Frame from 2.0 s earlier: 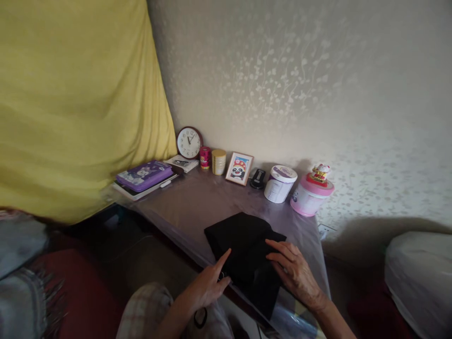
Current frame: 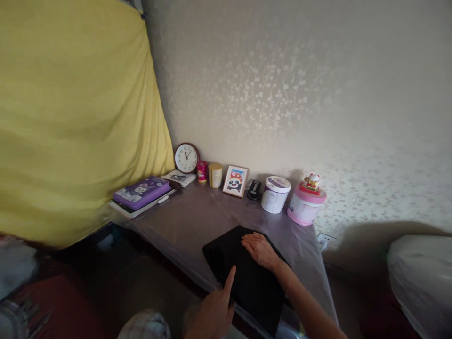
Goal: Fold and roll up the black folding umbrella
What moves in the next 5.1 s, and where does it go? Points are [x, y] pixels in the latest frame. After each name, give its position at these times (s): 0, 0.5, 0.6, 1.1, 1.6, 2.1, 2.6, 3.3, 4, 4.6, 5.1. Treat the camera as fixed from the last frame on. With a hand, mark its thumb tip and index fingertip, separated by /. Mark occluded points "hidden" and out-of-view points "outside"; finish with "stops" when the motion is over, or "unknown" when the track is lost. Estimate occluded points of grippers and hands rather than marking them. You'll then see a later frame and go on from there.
black folding umbrella: [246, 271] [250, 264] [250, 261] [249, 271] [247, 269] [247, 269] [248, 270] [245, 269] [242, 265] [243, 269] [246, 271]
left hand: [231, 304]/[232, 267] [232, 303]/[232, 272] [232, 304]/[232, 274] [230, 304]/[232, 267] [231, 302]/[231, 268] [232, 301]/[231, 268] [236, 292]/[232, 264] [235, 306]/[235, 272] [227, 307]/[245, 275] [233, 303]/[237, 271] [232, 302]/[233, 269]
right hand: [244, 243]/[240, 244] [223, 264]/[223, 268] [222, 267]/[221, 272] [274, 247]/[267, 242] [294, 293]/[279, 277] [284, 299]/[274, 294] [276, 265]/[267, 260] [245, 242]/[238, 239] [238, 241]/[235, 243] [240, 255]/[235, 254] [253, 237]/[248, 235]

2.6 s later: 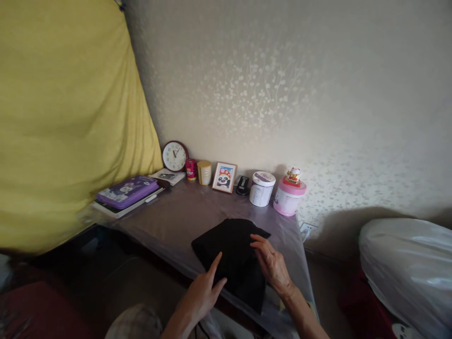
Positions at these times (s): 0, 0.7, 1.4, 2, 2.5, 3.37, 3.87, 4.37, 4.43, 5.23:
left hand: [223, 279]/[220, 254] [222, 291]/[223, 262] [215, 293]/[232, 263] [221, 288]/[225, 260] [220, 288]/[221, 259] [221, 287]/[220, 259] [222, 285]/[219, 261] stops
right hand: [259, 250]/[251, 247] [232, 233]/[226, 231] [226, 233]/[224, 235] [227, 244]/[223, 244] [240, 228]/[236, 227] [236, 228]/[233, 229] [274, 280]/[260, 267] [266, 287]/[255, 274] [267, 286]/[257, 273] [258, 265]/[250, 260]

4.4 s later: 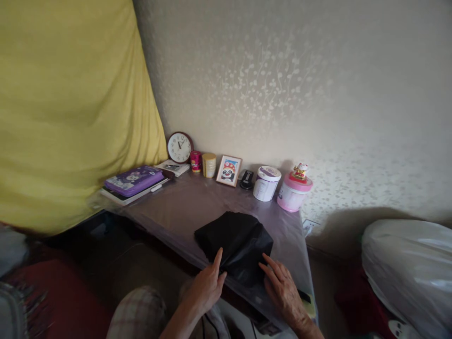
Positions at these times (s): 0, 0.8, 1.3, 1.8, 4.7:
right hand: [268, 277]/[259, 265] [261, 257]/[254, 252] [236, 225]/[229, 222] [225, 228]/[221, 228] [273, 262]/[260, 249]

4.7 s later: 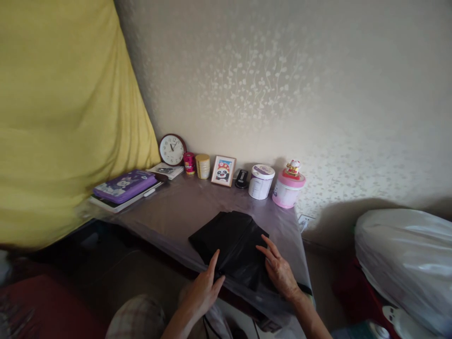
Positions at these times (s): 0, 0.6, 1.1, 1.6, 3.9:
black folding umbrella: [231, 247] [226, 240] [227, 246] [225, 248] [225, 236]
right hand: [270, 259]/[257, 247] [252, 237]/[244, 233] [233, 223]/[226, 221] [221, 225]/[218, 227] [239, 233]/[237, 226]

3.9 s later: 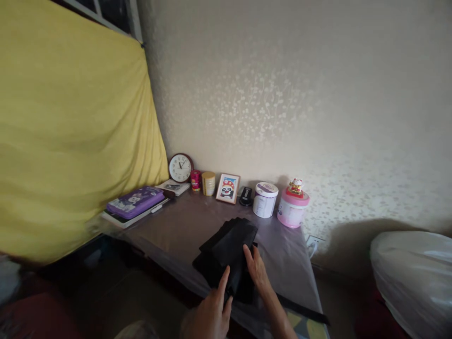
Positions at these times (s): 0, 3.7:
black folding umbrella: [229, 256] [254, 281]
left hand: [228, 298]/[227, 269] outside/[262, 337]
right hand: [244, 253]/[241, 246] [261, 259]/[260, 251]

